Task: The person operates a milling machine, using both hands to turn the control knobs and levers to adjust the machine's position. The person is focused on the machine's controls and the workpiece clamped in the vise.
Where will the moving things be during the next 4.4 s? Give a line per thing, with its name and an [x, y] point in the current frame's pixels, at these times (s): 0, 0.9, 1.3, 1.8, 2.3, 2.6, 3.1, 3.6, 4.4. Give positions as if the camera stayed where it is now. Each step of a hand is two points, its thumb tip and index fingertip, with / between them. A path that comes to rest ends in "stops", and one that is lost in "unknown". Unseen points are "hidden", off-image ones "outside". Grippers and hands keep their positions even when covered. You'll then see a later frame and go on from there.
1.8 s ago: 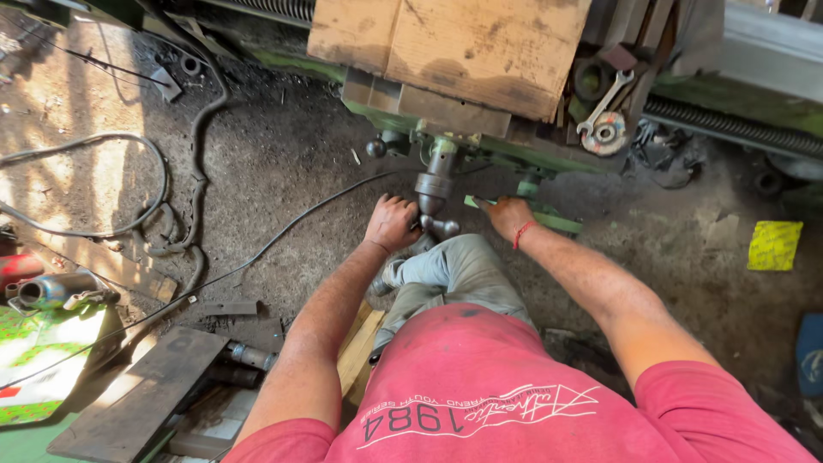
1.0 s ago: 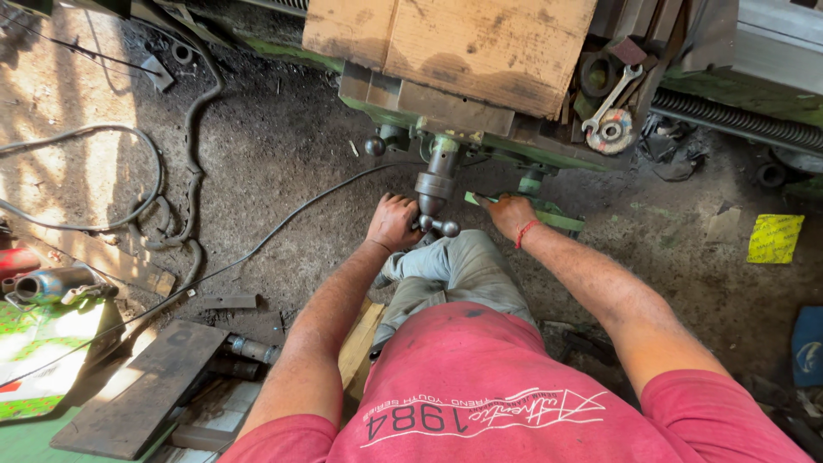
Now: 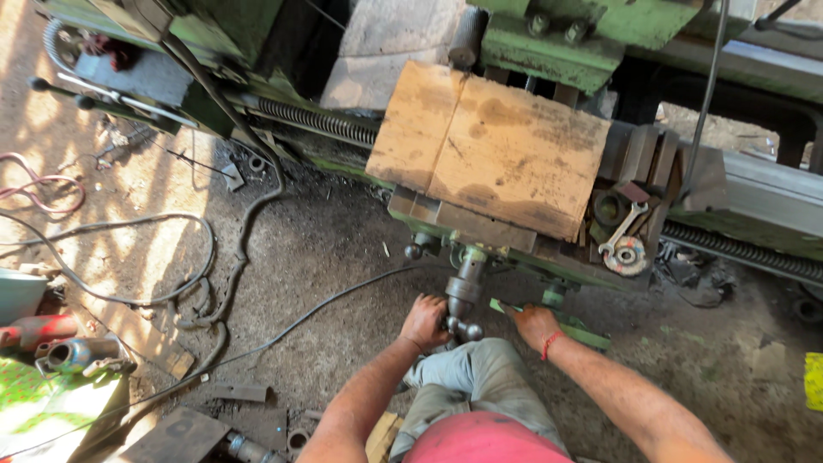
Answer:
left hand: [449, 329]/[445, 313] [449, 318]/[445, 304] [485, 314]/[440, 305] [477, 329]/[442, 296] [468, 330]/[439, 301] [472, 330]/[450, 311] [473, 335]/[452, 314] [473, 336]/[456, 316] [465, 328]/[455, 307]

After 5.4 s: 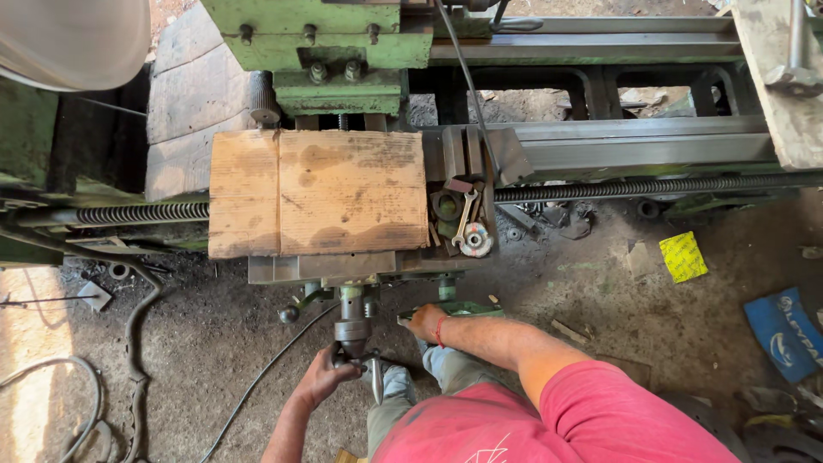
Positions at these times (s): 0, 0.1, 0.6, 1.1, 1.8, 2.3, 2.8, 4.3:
steel ball crank handle: [355, 355] [357, 356] [358, 360] [358, 360] [364, 367] [364, 368] [360, 371] [354, 375]
left hand: [356, 372]/[353, 352] [356, 373]/[352, 352] [353, 374]/[355, 352] [355, 370]/[355, 352] [378, 351]/[344, 359] [373, 347]/[337, 355] [370, 355]/[335, 365] [361, 354]/[340, 356]
right hand: [409, 326]/[399, 322] [409, 326]/[398, 321] [410, 327]/[400, 323] [414, 331]/[420, 329] [415, 336]/[408, 334] [416, 325]/[400, 322] [413, 333]/[400, 331] [414, 338]/[410, 335]

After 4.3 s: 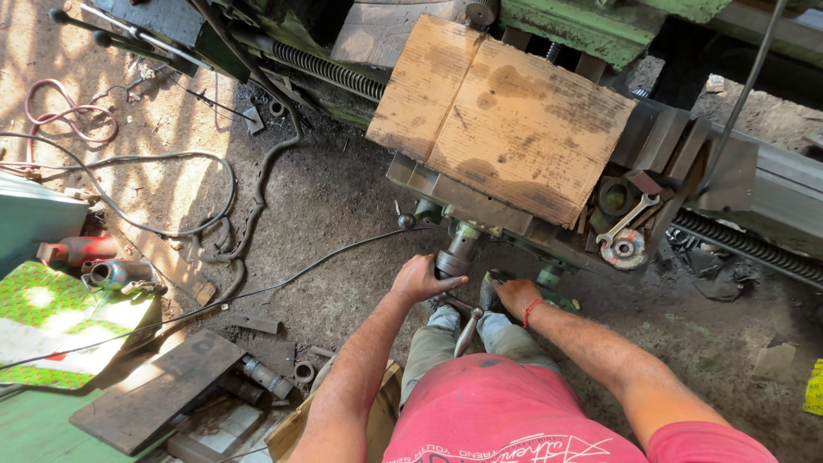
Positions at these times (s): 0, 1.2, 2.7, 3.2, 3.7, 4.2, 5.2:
left hand: [466, 283]/[442, 270] [462, 284]/[435, 267] [454, 331]/[428, 281] [449, 335]/[444, 306] [442, 335]/[441, 307] [439, 330]/[445, 299] [431, 297]/[428, 291]
right hand: [502, 291]/[499, 286] [502, 292]/[501, 291] [499, 283]/[493, 278] [500, 285]/[486, 272] [500, 285]/[489, 274] [499, 284]/[491, 276] [488, 281]/[492, 279]

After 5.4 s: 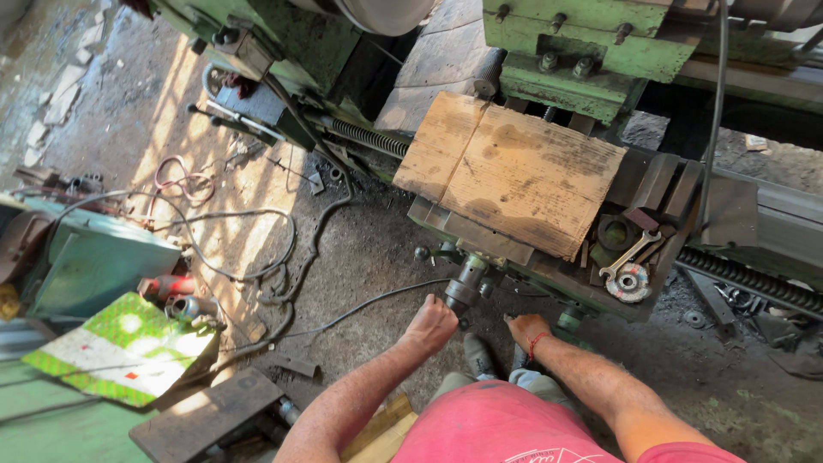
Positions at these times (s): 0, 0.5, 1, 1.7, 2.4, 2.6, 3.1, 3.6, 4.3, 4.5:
left hand: [441, 326]/[440, 321] [443, 324]/[441, 321] [445, 322]/[443, 320] [437, 313]/[438, 313] [439, 317]/[440, 317] [437, 319]/[438, 316] [433, 323]/[436, 313] [446, 324]/[443, 310] [451, 318]/[444, 303] [452, 318]/[445, 302]
right hand: [508, 321]/[504, 315] [504, 329]/[513, 297] [513, 326]/[528, 320] [515, 323]/[530, 319] [518, 325]/[532, 316] [518, 325]/[532, 316] [520, 327]/[536, 322] [523, 323]/[540, 321] stops

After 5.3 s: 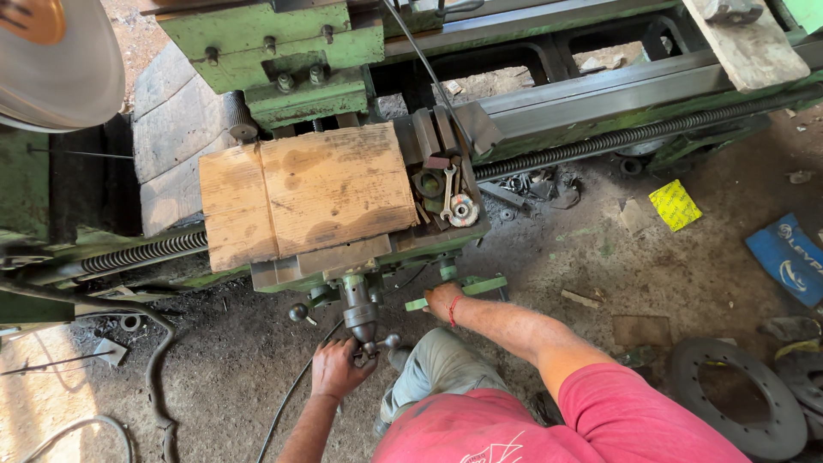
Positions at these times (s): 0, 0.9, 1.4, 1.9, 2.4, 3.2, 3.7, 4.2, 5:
steel ball crank handle: [369, 347] [381, 359] [383, 367] [380, 366] [380, 365] [376, 366] [374, 361] [362, 360] [370, 361]
green handwheel: [457, 293] [460, 305] stops
left hand: [372, 362]/[356, 350] [377, 373]/[364, 366] [373, 377]/[363, 371] [372, 375]/[364, 367] [372, 374]/[363, 364] [369, 368]/[363, 360] [371, 363]/[365, 354] [400, 343]/[353, 355] [384, 357]/[360, 357]
right hand: [424, 309]/[432, 297] [433, 319]/[442, 308] [433, 324]/[442, 312] [432, 323]/[441, 312] [431, 323]/[439, 312] [426, 323]/[434, 312] stops

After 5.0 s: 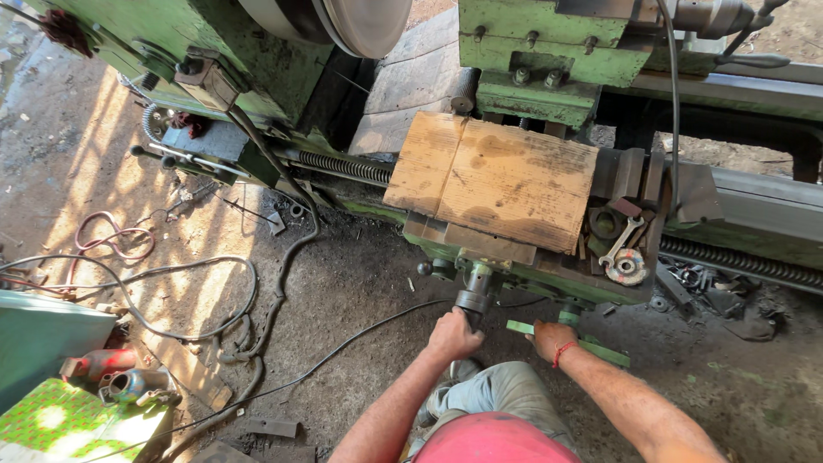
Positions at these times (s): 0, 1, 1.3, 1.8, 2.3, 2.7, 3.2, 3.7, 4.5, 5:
left hand: [477, 333]/[458, 320] [470, 336]/[461, 330] [475, 340]/[465, 336] [460, 336]/[459, 328] [453, 332]/[453, 325] [451, 334]/[454, 326] [451, 332]/[457, 324] [467, 332]/[453, 317] [486, 315]/[450, 309] [485, 314]/[450, 310]

